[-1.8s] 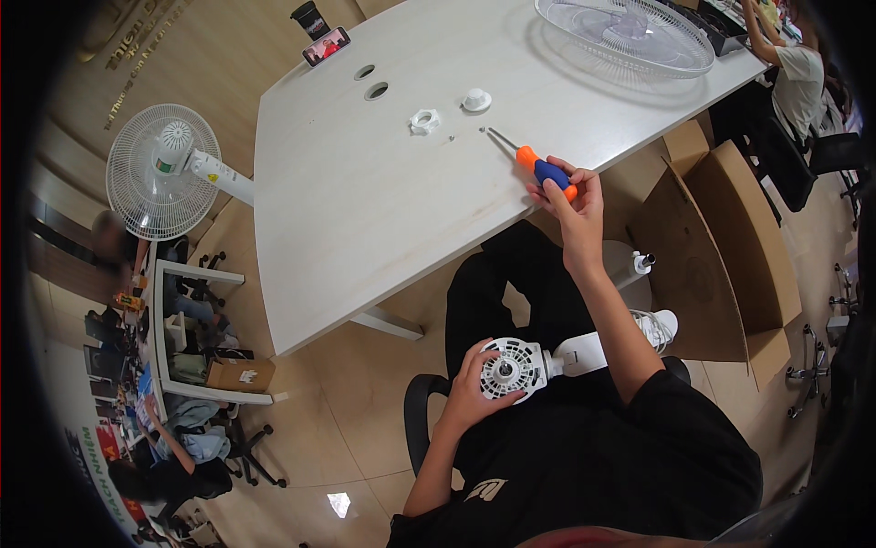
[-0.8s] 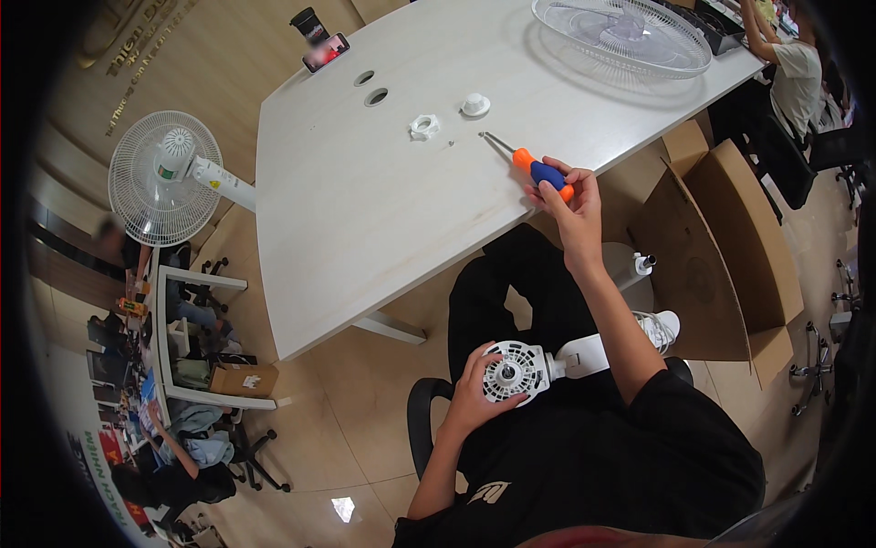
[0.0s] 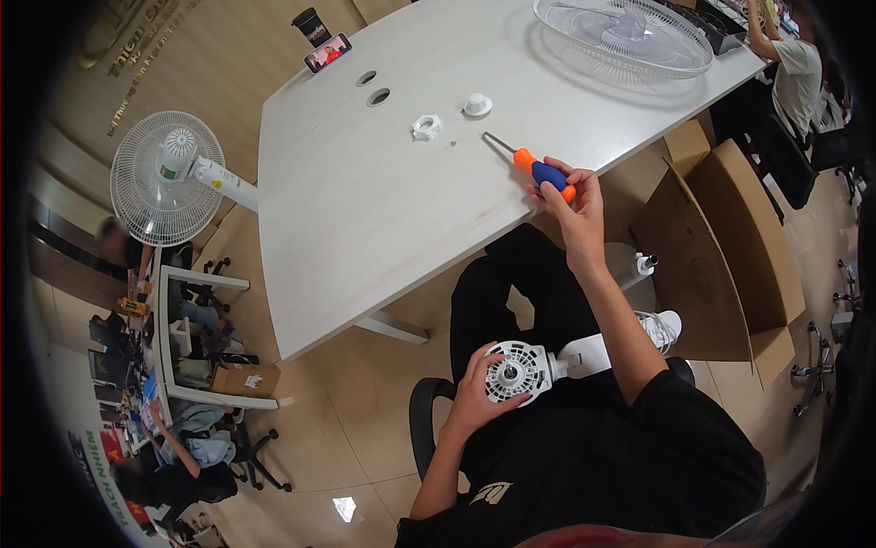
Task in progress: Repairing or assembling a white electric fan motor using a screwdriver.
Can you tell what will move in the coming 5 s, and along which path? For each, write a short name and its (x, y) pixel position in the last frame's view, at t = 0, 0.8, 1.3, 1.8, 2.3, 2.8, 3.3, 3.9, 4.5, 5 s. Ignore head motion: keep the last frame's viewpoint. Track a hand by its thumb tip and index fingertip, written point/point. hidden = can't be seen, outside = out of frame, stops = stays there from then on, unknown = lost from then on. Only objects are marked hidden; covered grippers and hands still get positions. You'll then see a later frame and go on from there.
orange and blue screwdriver: (541, 171) (628, 325) (597, 363) (583, 363) (580, 366) (518, 381) (513, 386) (510, 396) (508, 385) (510, 382)
small metal screw: (485, 134) (516, 356) (502, 392) (498, 390) (496, 392) hidden hidden hidden hidden hidden
right hand: (546, 184)/(564, 179) (661, 312)/(659, 288) (620, 353)/(620, 332) (605, 355)/(604, 334) (600, 361)/(599, 341) (522, 423)/(509, 373) (524, 412)/(493, 390) (517, 434)/(509, 406) (518, 415)/(512, 390) (519, 406)/(511, 389)

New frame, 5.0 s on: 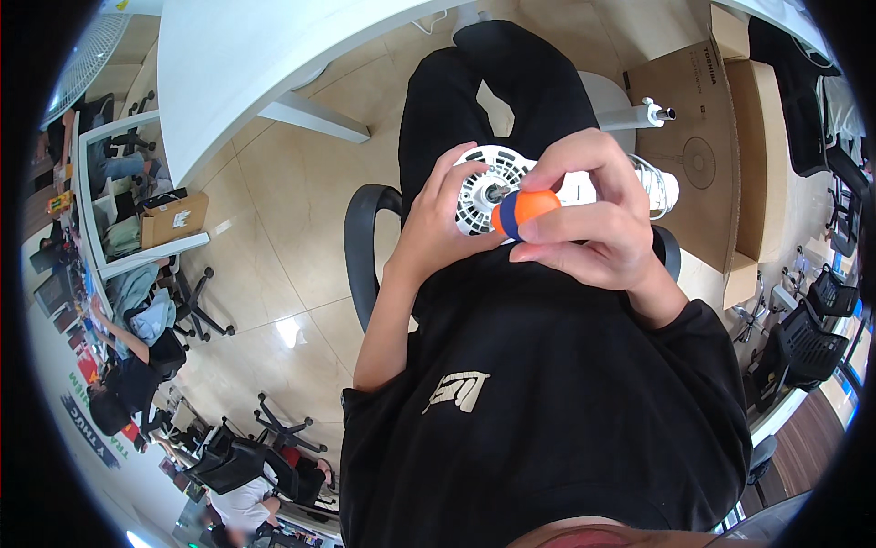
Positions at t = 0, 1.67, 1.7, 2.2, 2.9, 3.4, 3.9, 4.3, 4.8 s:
white fan motor assembly: (504, 181) (487, 185) (487, 183) (486, 183) (502, 183) (508, 182) (500, 180) (509, 182) (510, 183)
right hand: (524, 252)/(526, 228) (523, 252)/(527, 219) (523, 248)/(526, 216) (538, 231)/(525, 215) (525, 250)/(540, 223) (529, 255)/(539, 215) (537, 232)/(526, 214) (536, 237)/(530, 221) (521, 247)/(532, 218)

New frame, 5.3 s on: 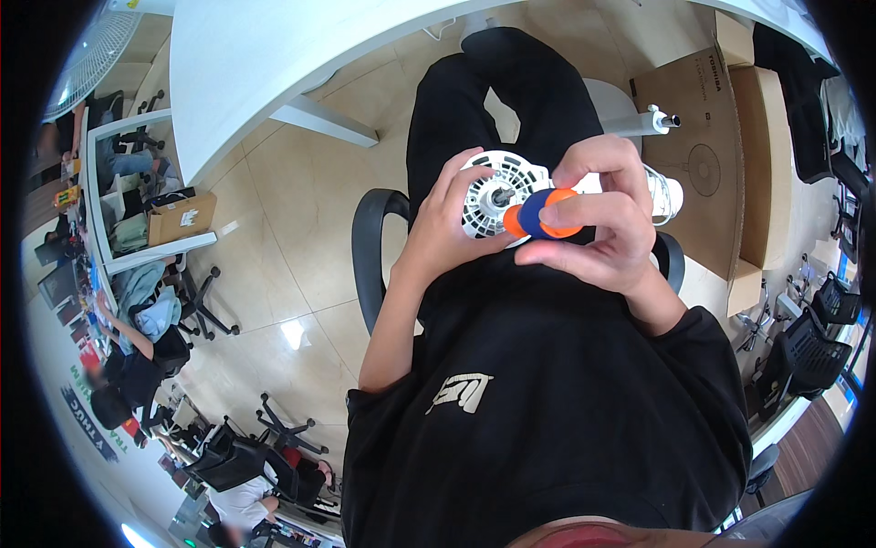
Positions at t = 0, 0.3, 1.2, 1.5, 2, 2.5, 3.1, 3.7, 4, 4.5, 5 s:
white fan motor assembly: (515, 188) (511, 187) (499, 186) (511, 188) (508, 187) (507, 188) (506, 188) (518, 192) (497, 192) (502, 191) (488, 191)
right hand: (527, 246)/(541, 211) (525, 251)/(525, 214) (528, 243)/(525, 204) (520, 252)/(527, 219) (523, 255)/(527, 224) (531, 255)/(536, 218) (528, 255)/(535, 211) (532, 260)/(534, 222) (541, 247)/(526, 207) (550, 232)/(535, 203) (536, 237)/(525, 210)

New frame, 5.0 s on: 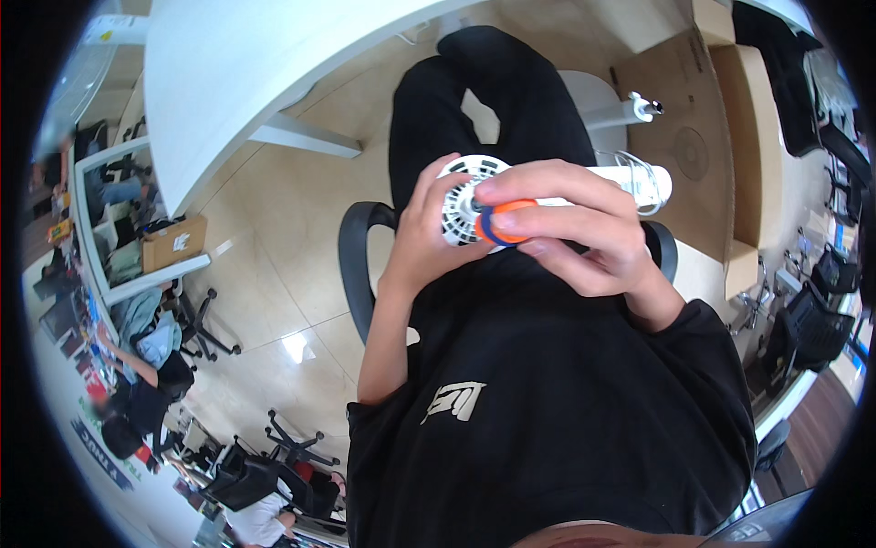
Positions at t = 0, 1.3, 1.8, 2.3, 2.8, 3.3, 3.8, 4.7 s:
white fan motor assembly: (469, 196) (487, 194) (489, 191) (489, 193) (490, 192) (480, 195) (469, 197) (471, 199)
right hand: (515, 244)/(499, 219) (523, 254)/(508, 210) (513, 260)/(504, 223) (517, 269)/(503, 234) (512, 267)/(507, 234) (514, 266)/(509, 243) (503, 264)/(498, 228) (500, 270)/(498, 225)

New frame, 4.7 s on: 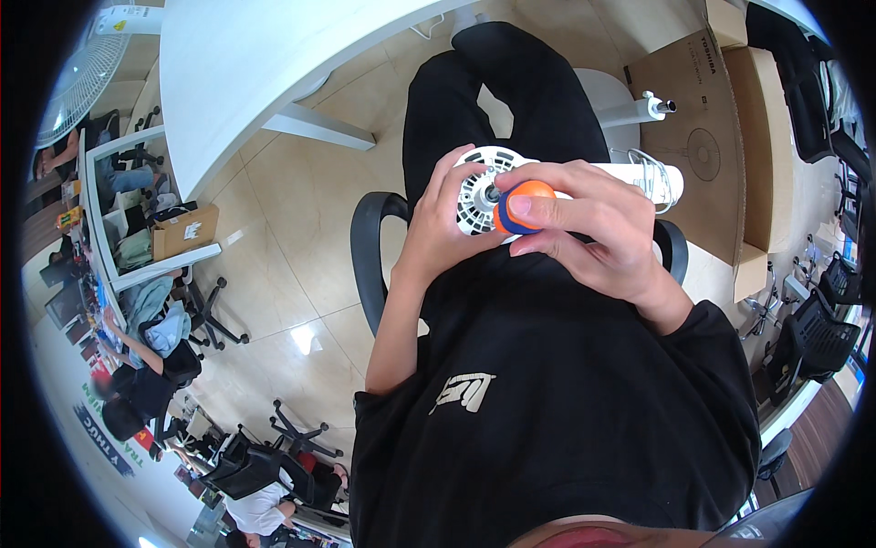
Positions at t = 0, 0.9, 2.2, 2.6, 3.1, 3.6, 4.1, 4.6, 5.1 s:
orange and blue screwdriver: (521, 208) (592, 147) outside outside (642, 19) (566, 149) (540, 139) (528, 117) (527, 117)
white fan motor assembly: (485, 188) (514, 187) (520, 181) (519, 182) (533, 179) (532, 188) stops
small metal screw: hidden outside outside outside (426, 4) (392, 208) (395, 214) (405, 207) (416, 203)
left hand: (505, 228)/(483, 167) (505, 222)/(479, 164) (507, 217)/(482, 162) (508, 218)/(483, 163) (518, 218)/(471, 139) (522, 226)/(473, 141) stops
right hand: (512, 254)/(512, 206) (586, 187)/(624, 104) outside outside (677, 33)/(702, 21) (593, 151)/(621, 115) (557, 139)/(577, 96) (545, 114)/(554, 70) (543, 108)/(552, 71)

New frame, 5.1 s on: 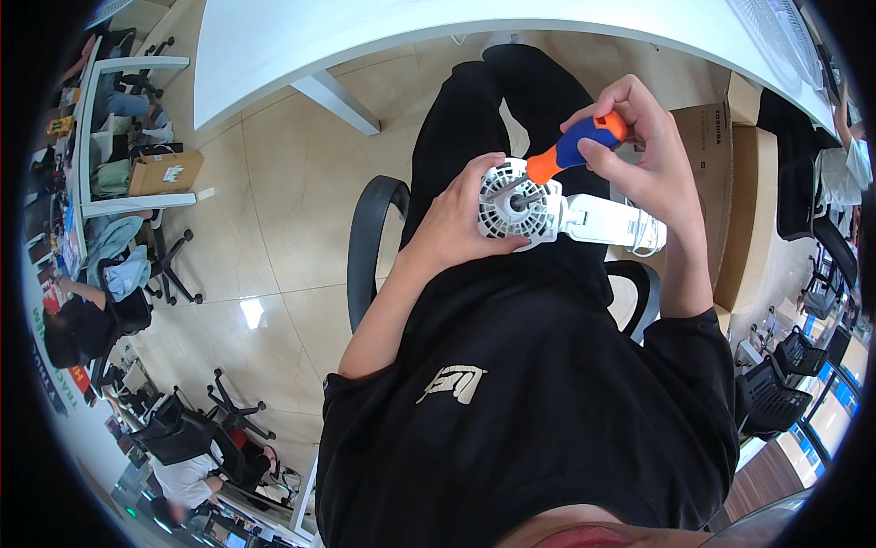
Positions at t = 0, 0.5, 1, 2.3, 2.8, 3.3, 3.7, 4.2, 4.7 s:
orange and blue screwdriver: (568, 148) (566, 154) (553, 166) (524, 171) (514, 164) (521, 170) (530, 168) stops
white fan motor assembly: (541, 210) (540, 210) (536, 215) (508, 224) (503, 224) (502, 223) (501, 222) (503, 220) (509, 219)
right hand: (585, 144)/(601, 115) (579, 159)/(595, 124) (550, 176)/(558, 141) (526, 187)/(524, 152) (512, 192)/(518, 154) (521, 192)/(527, 161) (525, 194)/(535, 162) (527, 185)/(529, 164) (524, 195)/(532, 156)

